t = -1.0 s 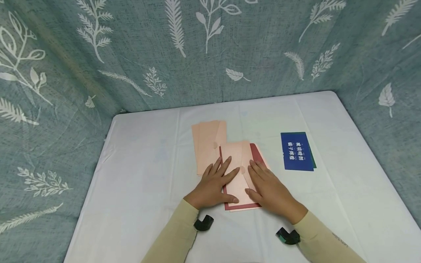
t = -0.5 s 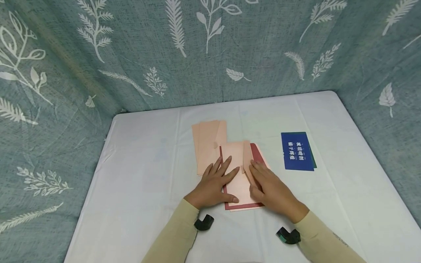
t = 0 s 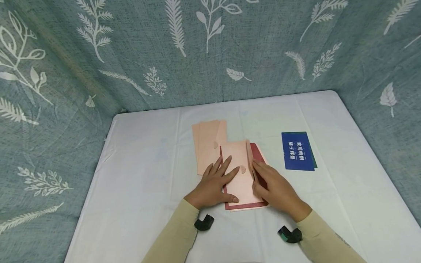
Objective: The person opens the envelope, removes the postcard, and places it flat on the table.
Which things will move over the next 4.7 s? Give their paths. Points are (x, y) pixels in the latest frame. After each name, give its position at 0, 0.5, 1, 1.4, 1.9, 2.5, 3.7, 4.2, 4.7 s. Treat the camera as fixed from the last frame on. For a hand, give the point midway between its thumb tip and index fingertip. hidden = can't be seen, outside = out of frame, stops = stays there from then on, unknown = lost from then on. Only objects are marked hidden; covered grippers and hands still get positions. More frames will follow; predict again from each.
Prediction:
right hand: (244, 171) (249, 166) (251, 166) (253, 168) (252, 169) (251, 169) (251, 168) (247, 169) (246, 170)

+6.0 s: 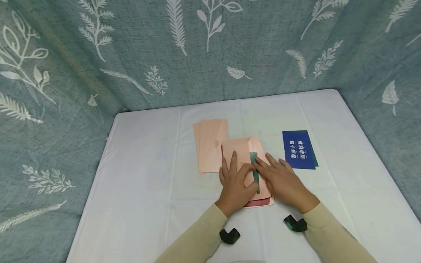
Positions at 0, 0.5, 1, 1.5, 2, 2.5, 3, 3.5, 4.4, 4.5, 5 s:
green postcard with white text: (255, 170) (257, 169) (259, 167) (260, 164) (261, 163) (262, 161) (262, 161) (263, 161) (270, 156) (271, 155) (284, 150)
right hand: (248, 169) (252, 166) (256, 164) (259, 162) (261, 159) (270, 150) (265, 154) (261, 159) (271, 154) (273, 154) (286, 148)

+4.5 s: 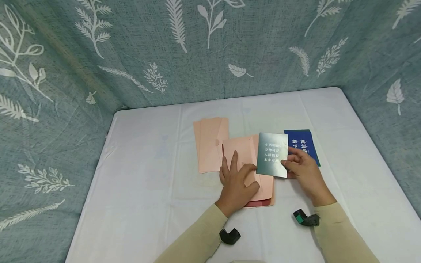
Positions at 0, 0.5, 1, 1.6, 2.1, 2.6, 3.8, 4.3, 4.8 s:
green postcard with white text: (272, 155) (286, 150) (294, 148) (298, 149) (301, 147) stops
left hand: (245, 175) (245, 176) (245, 175) (245, 175) (245, 175) (245, 175) (243, 168) (223, 152) (197, 139)
right hand: (274, 153) (288, 148) (296, 146) (304, 145) (308, 144) (284, 147) (257, 165) (257, 165) unknown

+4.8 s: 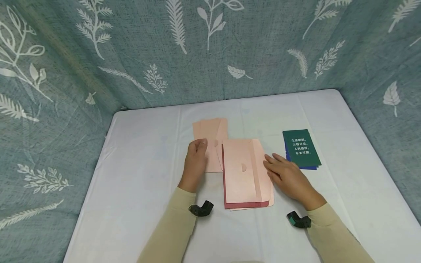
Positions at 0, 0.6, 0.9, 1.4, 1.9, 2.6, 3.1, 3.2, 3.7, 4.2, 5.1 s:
pink envelope: (214, 145) (214, 145) (215, 146) (219, 147) (218, 146) (207, 142) (197, 138) (196, 138) (210, 141) (227, 149) (240, 166)
left hand: (197, 139) (186, 137) (186, 138) (193, 141) (201, 148) (190, 146) (179, 145) (179, 144) (192, 147) (207, 154) (219, 168)

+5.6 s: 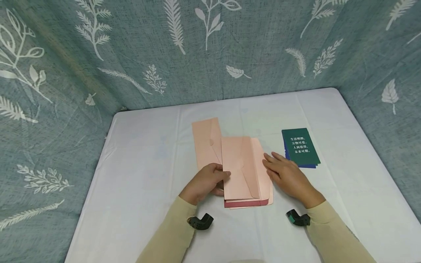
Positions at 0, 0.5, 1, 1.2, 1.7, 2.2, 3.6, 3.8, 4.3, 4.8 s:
left hand: (220, 171) (217, 164) (228, 170) (229, 173) (229, 174) unknown

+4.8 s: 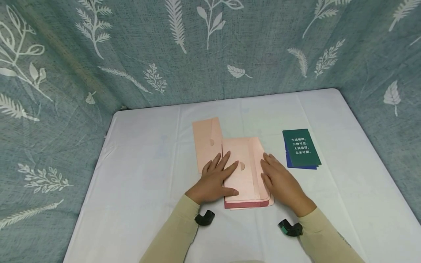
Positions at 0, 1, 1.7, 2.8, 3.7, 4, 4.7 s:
right hand: (252, 167) (252, 167) (253, 166) (247, 163) (242, 166) stops

